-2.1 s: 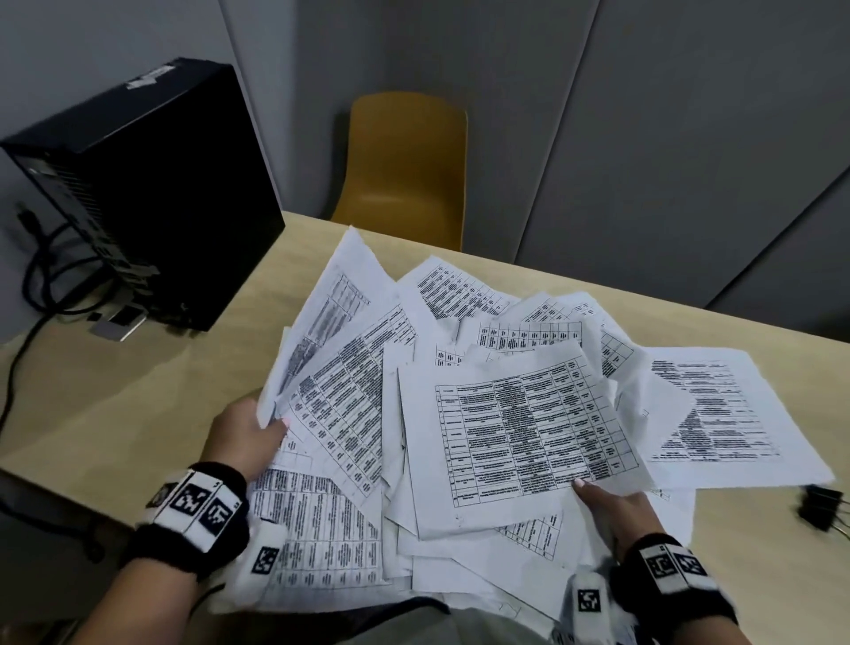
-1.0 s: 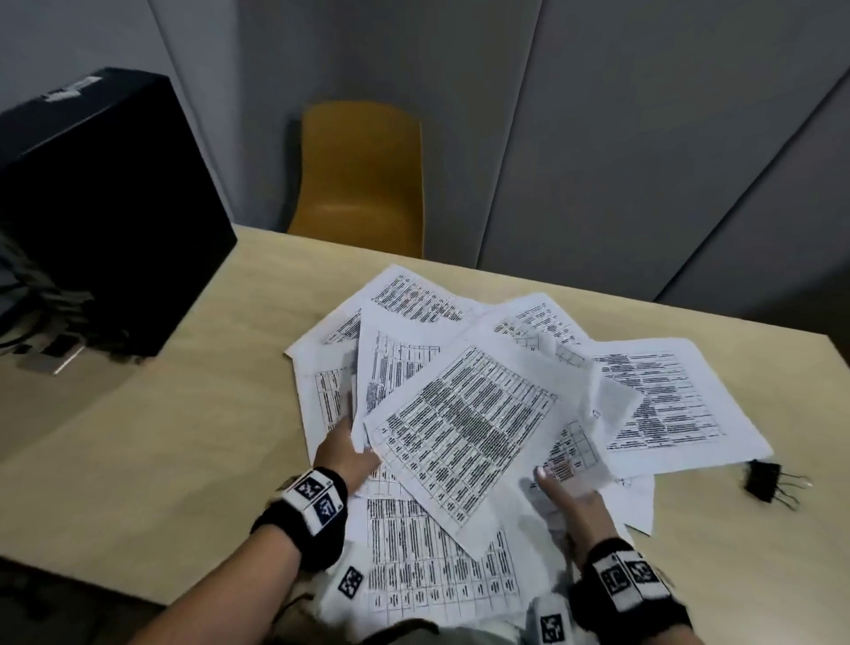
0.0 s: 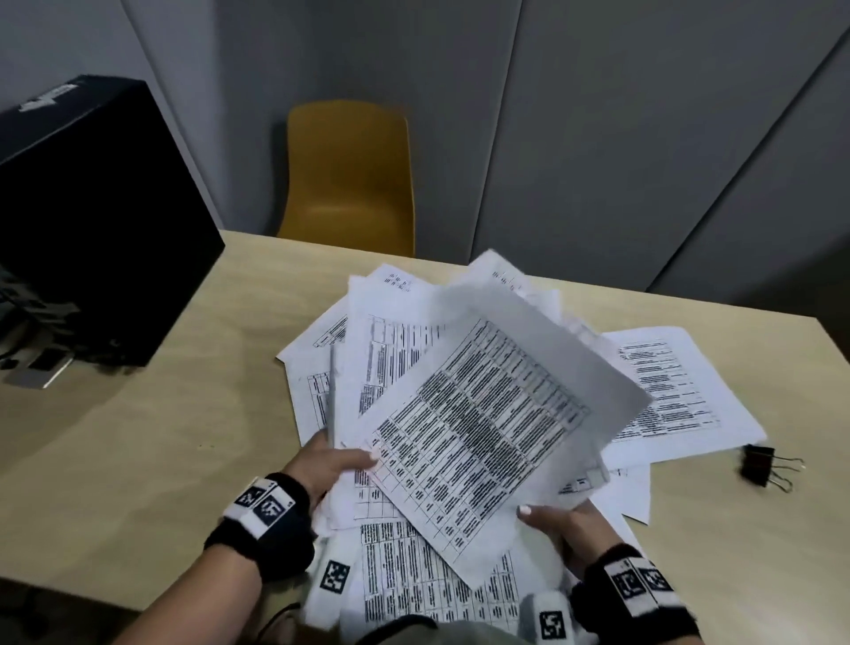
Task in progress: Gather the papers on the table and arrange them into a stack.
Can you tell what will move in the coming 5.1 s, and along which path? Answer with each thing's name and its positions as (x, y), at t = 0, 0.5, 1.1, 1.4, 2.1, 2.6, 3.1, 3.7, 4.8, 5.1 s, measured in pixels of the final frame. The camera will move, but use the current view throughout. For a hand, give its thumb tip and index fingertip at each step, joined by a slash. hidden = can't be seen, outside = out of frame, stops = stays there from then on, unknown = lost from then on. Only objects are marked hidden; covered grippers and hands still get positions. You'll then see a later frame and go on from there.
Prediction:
stack of printed papers: (458, 439) (434, 447) (363, 441) (351, 433) (356, 437) stops
fanned bunch of printed sheets: (657, 392) (657, 392) (626, 402) (591, 406) (551, 431) (543, 424) (533, 421) (534, 414) (647, 394) (666, 347)
left hand: (382, 463)/(374, 440) (357, 468)/(344, 441) (307, 485)/(301, 470) (299, 481)/(298, 479) (300, 486)/(299, 488) (299, 489)/(306, 485) stops
right hand: (511, 512)/(526, 542) (513, 479)/(536, 495) (568, 465)/(603, 430) (582, 443)/(574, 449) (583, 465)/(614, 456) (585, 477)/(637, 459) (575, 508)/(573, 462) (511, 498)/(536, 489) (675, 482)/(682, 484) (679, 431)/(701, 443)

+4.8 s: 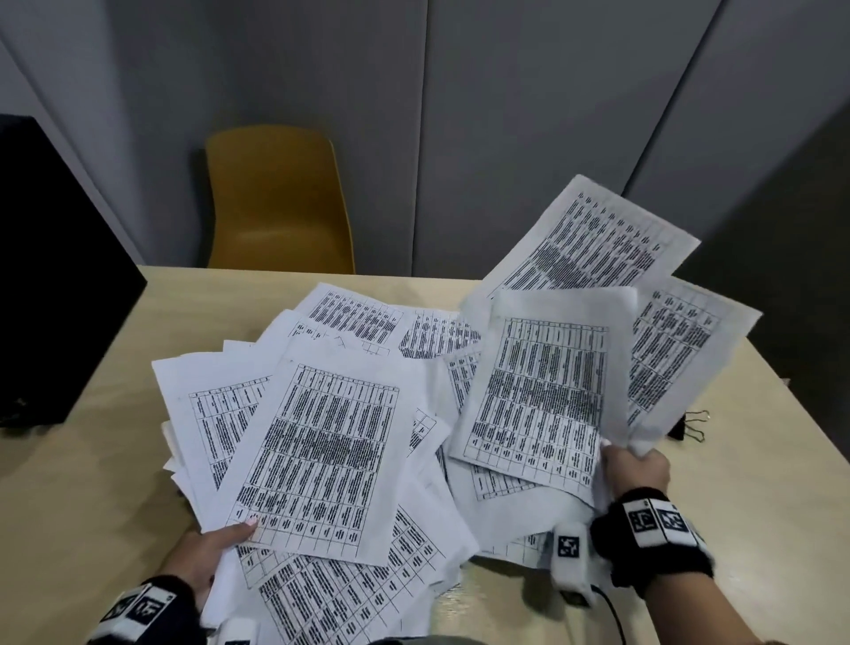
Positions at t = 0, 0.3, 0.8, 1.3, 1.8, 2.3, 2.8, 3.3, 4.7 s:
stack of printed papers: (319, 465) (313, 464) (313, 482) (336, 465) (326, 461) (233, 437) (273, 443) (311, 445) (336, 464)
fanned bunch of printed sheets: (571, 372) (581, 328) (404, 414) hidden hidden hidden hidden hidden hidden
small bunch of printed sheets: hidden hidden hidden hidden hidden (422, 438) (436, 448) (475, 461) (363, 481)
left hand: (257, 527)/(257, 527) (257, 525)/(260, 522) (257, 502)/(255, 500) (262, 530)/(259, 504) (255, 526)/(254, 507) (183, 510)/(185, 500) (220, 500)/(211, 495) (249, 505)/(249, 491) (255, 491)/(255, 478)
right hand: (607, 448)/(613, 449) (602, 401)/(623, 409) (473, 462)/(484, 457) (422, 449)/(421, 446) (441, 448)/(437, 442) (415, 443)/(457, 379) (452, 444)/(484, 381) (500, 461)/(505, 456) (415, 443)/(422, 443)

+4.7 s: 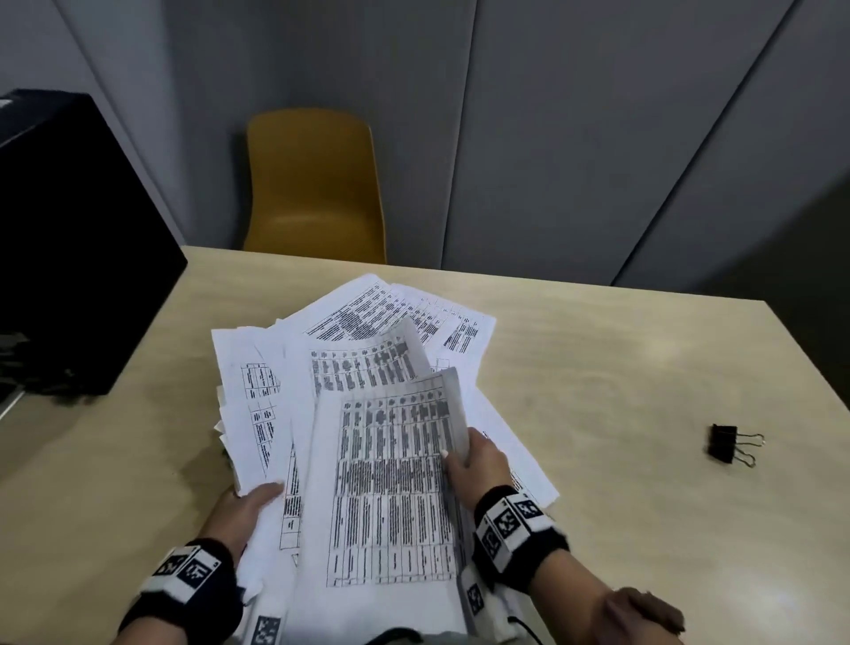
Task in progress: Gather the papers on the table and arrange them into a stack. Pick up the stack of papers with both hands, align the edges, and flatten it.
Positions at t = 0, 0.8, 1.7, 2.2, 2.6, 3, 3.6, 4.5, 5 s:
stack of printed papers: (365, 459) (318, 427) (285, 434) (290, 445) (297, 444) (347, 458) (424, 466) (451, 317) (451, 318)
pair of printed sheets: (478, 399) (459, 388) (461, 436) (452, 408) (471, 414) (528, 332) (430, 493) hidden hidden
left hand: (285, 479)/(285, 466) (263, 499)/(271, 485) (229, 501)/(241, 499) (227, 523)/(223, 507) (231, 515)/(230, 500) (280, 492)/(268, 479) (360, 468)/(344, 450) (369, 406)/(354, 388) (356, 382)/(340, 363)
right hand: (447, 445)/(453, 444) (469, 407)/(477, 377) (475, 465)/(496, 421) (452, 418)/(500, 395) (491, 416)/(499, 405) (590, 330)/(595, 328) (485, 468)/(505, 455) (535, 414)/(539, 396) (530, 389)/(540, 369)

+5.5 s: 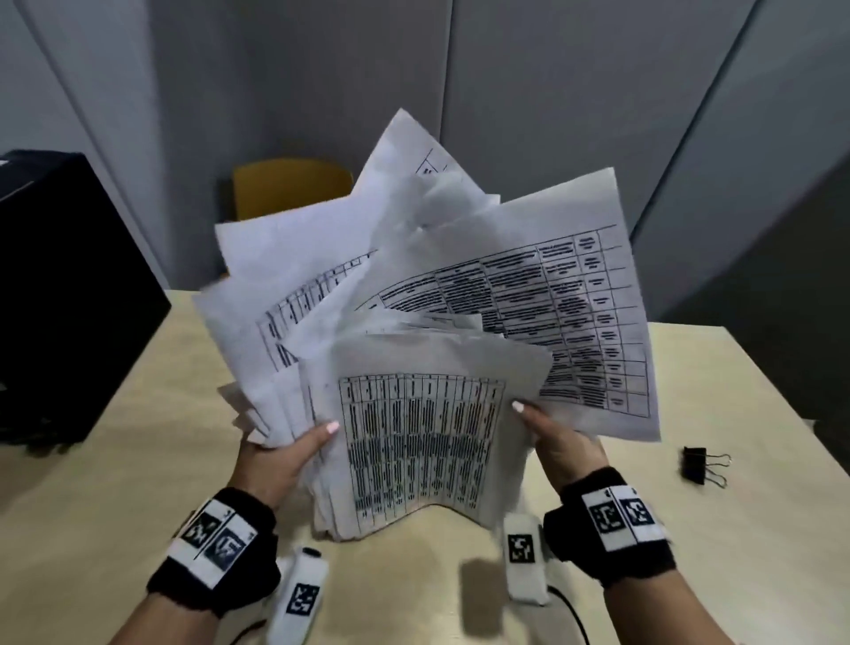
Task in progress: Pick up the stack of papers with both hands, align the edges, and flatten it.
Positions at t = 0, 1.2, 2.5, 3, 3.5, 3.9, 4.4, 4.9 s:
stack of printed papers: (425, 352) (429, 350) (400, 376) (395, 386) (389, 390) (395, 373) (417, 372) (407, 385)
left hand: (340, 423)/(322, 409) (339, 438)/(332, 379) (330, 438)/(318, 412) (325, 460)/(330, 429) (313, 441)/(301, 441) (310, 423)/(304, 428) (340, 428)/(332, 405) (317, 458)/(325, 415)
right hand: (520, 414)/(500, 411) (506, 397)/(522, 371) (555, 305)/(544, 293) (478, 291)/(456, 323) (493, 406)/(609, 326) (484, 431)/(496, 401) (502, 430)/(508, 398) (495, 417)/(513, 397)

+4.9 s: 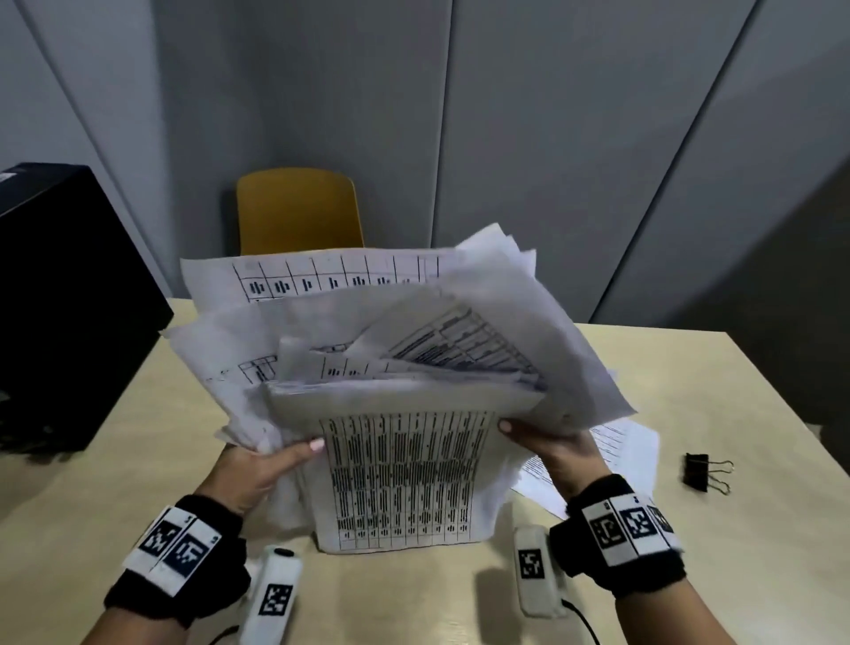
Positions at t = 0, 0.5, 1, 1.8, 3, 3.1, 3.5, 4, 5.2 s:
stack of printed papers: (405, 392) (398, 393) (400, 401) (410, 383) (418, 371) (423, 362) (414, 386) (425, 365) (395, 378)
single printed sheet: (611, 459) (611, 459) (611, 459) (611, 459) (611, 459) (611, 459) (611, 459) (611, 459) (553, 456)
left hand: (314, 466)/(323, 423) (336, 469)/(320, 410) (318, 474)/(319, 417) (319, 420)/(295, 381) (342, 421)/(317, 386) (340, 413)/(315, 380) (340, 454)/(328, 398) (336, 421)/(326, 393) (317, 419)/(309, 413)
right hand: (493, 424)/(511, 404) (492, 430)/(506, 397) (503, 435)/(500, 397) (496, 416)/(508, 410) (482, 427)/(490, 401) (479, 412)/(491, 389) (505, 430)/(499, 401) (485, 417)/(488, 413) (546, 507)/(567, 475)

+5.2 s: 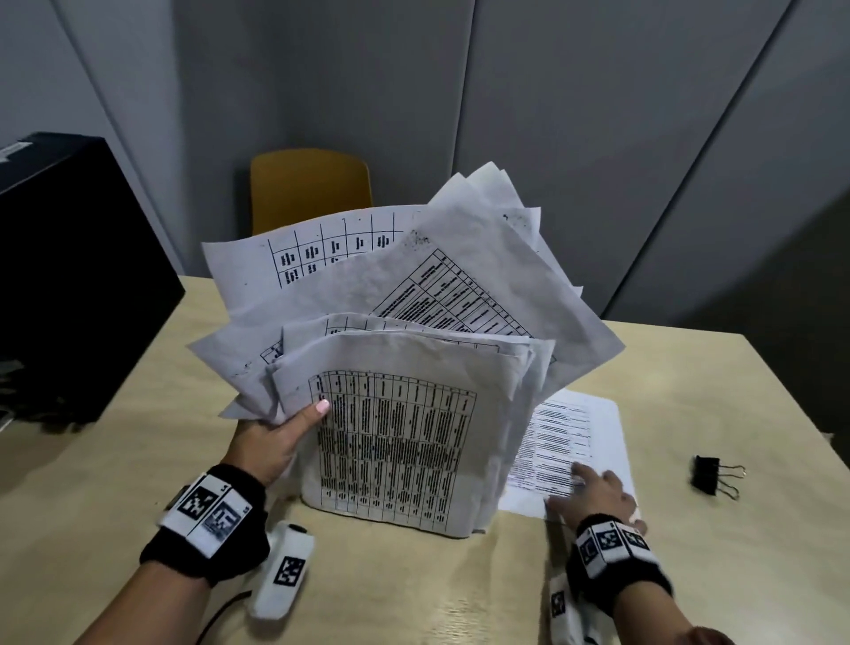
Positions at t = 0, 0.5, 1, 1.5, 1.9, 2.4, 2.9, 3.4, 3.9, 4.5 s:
stack of printed papers: (405, 366) (403, 367) (401, 363) (399, 358) (393, 364) (384, 374) (387, 380) (387, 403) (372, 370) (413, 334)
right hand: (550, 502)/(573, 471) (576, 481)/(618, 472) unknown

